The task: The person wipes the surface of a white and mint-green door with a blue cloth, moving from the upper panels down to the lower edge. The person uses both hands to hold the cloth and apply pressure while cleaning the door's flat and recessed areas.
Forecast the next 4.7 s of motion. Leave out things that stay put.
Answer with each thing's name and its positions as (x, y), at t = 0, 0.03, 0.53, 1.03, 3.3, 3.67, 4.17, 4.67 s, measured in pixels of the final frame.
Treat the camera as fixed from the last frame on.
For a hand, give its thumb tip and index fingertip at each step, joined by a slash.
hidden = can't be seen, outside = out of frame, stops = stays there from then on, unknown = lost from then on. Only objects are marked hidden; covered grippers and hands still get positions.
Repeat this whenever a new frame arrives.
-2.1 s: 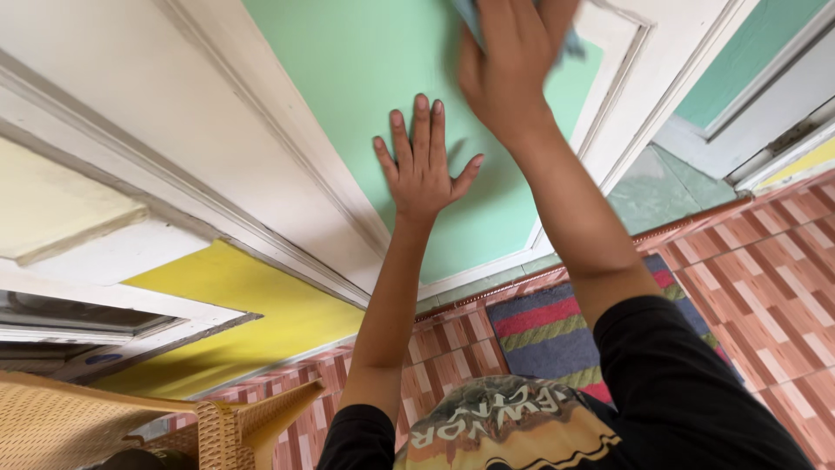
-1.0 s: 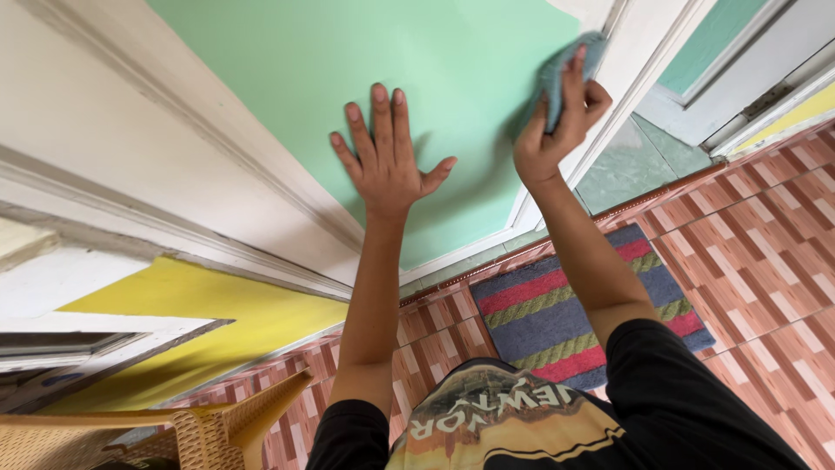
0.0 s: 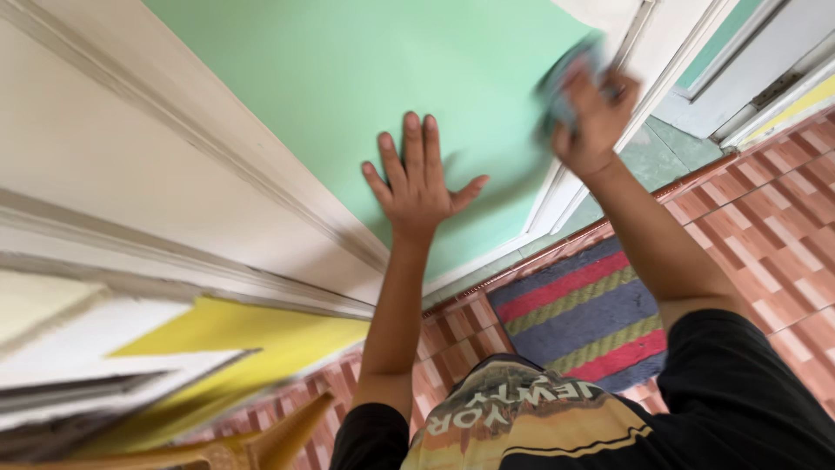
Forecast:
blue cloth: (569, 84) (582, 67) (542, 174) (589, 129) hidden (626, 190) (641, 131) (607, 201)
left hand: (481, 170)/(425, 116) (481, 170)/(425, 116) (483, 176)/(429, 121) (481, 158)/(427, 115) (568, 142)/(591, 113) (567, 140)/(584, 118) (565, 143)/(573, 124) (569, 140)/(564, 131)
right hand: (548, 108)/(563, 82) (566, 94)/(578, 64) (553, 169)/(567, 147) (585, 143)/(598, 118) unknown

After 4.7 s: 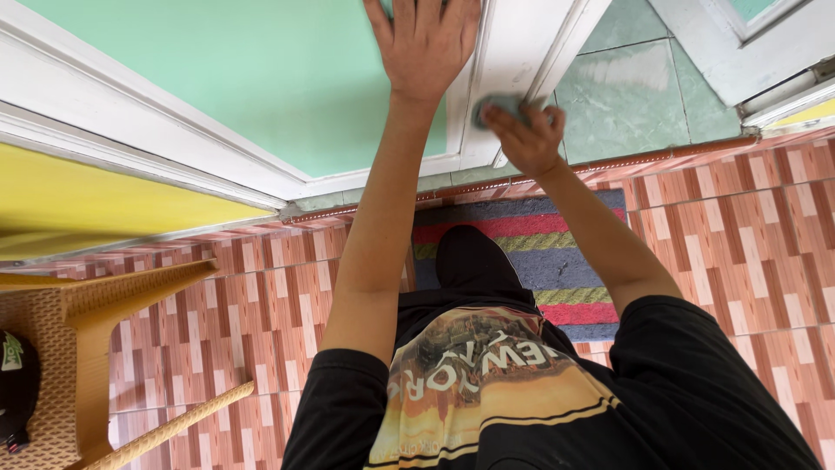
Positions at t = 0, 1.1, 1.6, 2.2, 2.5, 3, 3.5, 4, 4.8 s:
blue cloth: (504, 112) (457, 186) (490, 118) (457, 25) (420, 80) (435, 30) outside outside (463, 93)
right hand: (491, 119)/(485, 113) (477, 166)/(482, 161) (503, 108)/(510, 109) (451, 52)/(429, 22) (392, 92)/(358, 83) (402, 59)/(370, 44) outside (508, 27)/outside (469, 94)/(472, 78)

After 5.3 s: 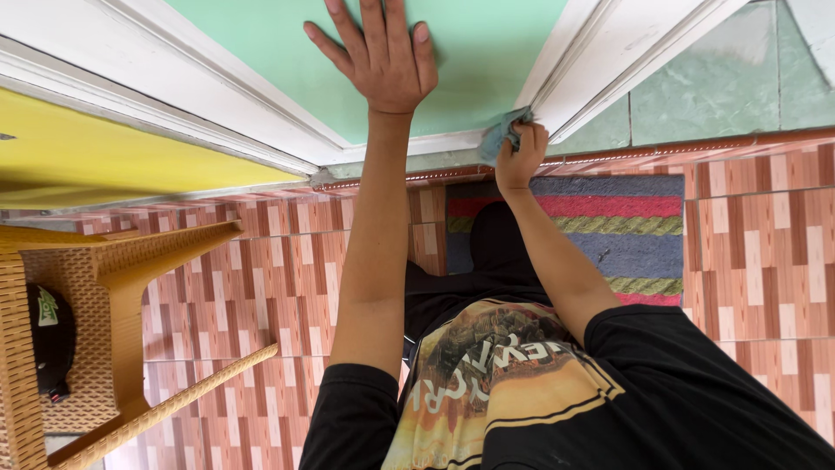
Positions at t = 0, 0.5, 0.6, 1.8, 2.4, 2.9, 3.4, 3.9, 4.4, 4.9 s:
blue cloth: (505, 134) (459, 148) (439, 151) (439, 144) (353, 186) (439, 213) (457, 219) (485, 214) outside outside
left hand: (416, 26)/outside (414, 27)/outside (413, 27)/outside (400, 142)/(392, 109) (330, 225)/(323, 208) (415, 220)/(416, 202) (446, 212)/(447, 204) (443, 203)/(447, 199) (465, 71)/(438, 15) (475, 62)/(447, 9)
right hand: (511, 138)/(516, 129) (448, 157)/(446, 141) (436, 157)/(430, 143) (413, 147)/(424, 133) (367, 175)/(364, 170) (460, 190)/(443, 180) (492, 242)/(474, 225) (507, 220)/(506, 191) (536, 38)/outside (515, 7)/outside

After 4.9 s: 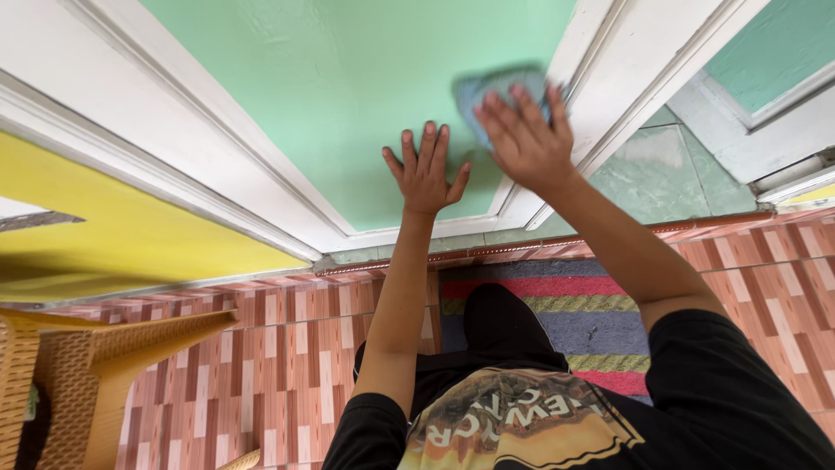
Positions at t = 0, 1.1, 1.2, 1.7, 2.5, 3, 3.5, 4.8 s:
blue cloth: (504, 102) (563, 57) (562, 81) (500, 210) (452, 250) (441, 244) (531, 179) (581, 112)
left hand: (464, 161)/(442, 126) (463, 153)/(443, 123) (461, 155)/(441, 125) (463, 156)/(440, 127) (430, 233)/(427, 206) (430, 270)/(434, 251) (492, 234)/(497, 207) (511, 147)/(515, 124)
right hand: (491, 124)/(483, 99) (560, 40)/(594, 10) (541, 87)/(572, 62) (489, 214)/(502, 208) (463, 238)/(465, 236) (450, 237)/(460, 233) (526, 176)/(539, 167) (569, 135)/(554, 115)

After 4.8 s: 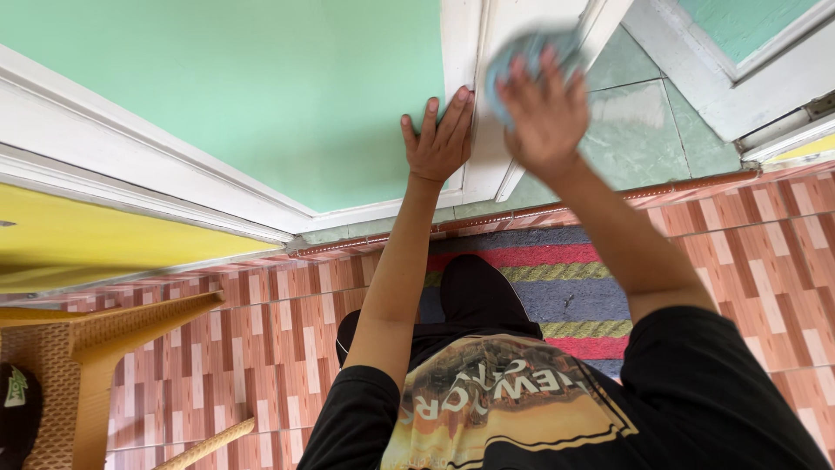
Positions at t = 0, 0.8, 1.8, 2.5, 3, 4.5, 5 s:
blue cloth: (532, 73) (524, 23) hidden outside (531, 86) hidden (434, 70)
left hand: (466, 115)/(468, 89) (462, 105)/(465, 78) outside outside outside (416, 53)/(392, 5) (383, 119)/(349, 93)
right hand: (522, 100)/(502, 78) (497, 68)/(490, 27) unknown

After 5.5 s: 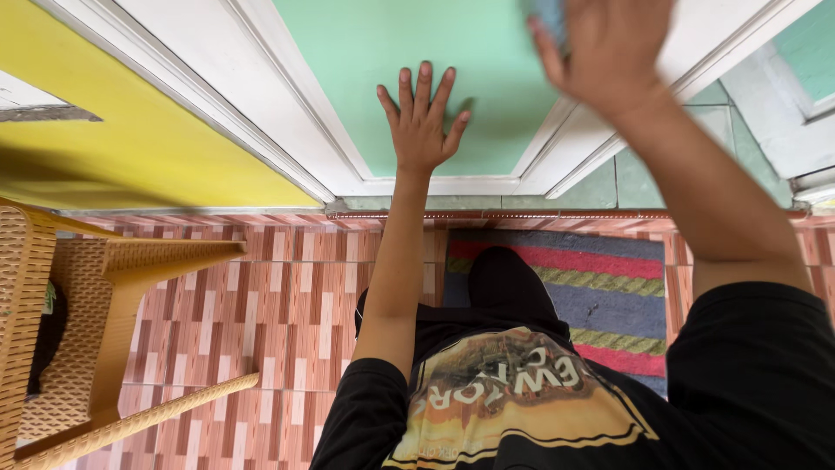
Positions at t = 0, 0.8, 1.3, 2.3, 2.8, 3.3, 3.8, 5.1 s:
blue cloth: (564, 21) (568, 60) (491, 153) (396, 187) (399, 180) (468, 183) (451, 203) (485, 191)
left hand: (465, 107)/(449, 69) (451, 110)/(454, 81) (455, 105)/(457, 81) (382, 198)/(376, 170) (375, 239)/(379, 222) (395, 242)/(400, 229) (423, 239)/(430, 226) (436, 248)/(445, 236)
right hand: (549, 47)/(555, 1) (551, 80)/(536, 64) (485, 168)/(470, 158) (393, 214)/(380, 203) (395, 195)/(386, 186) (463, 194)/(461, 187) (462, 194)/(467, 198) (487, 182)/(496, 178)

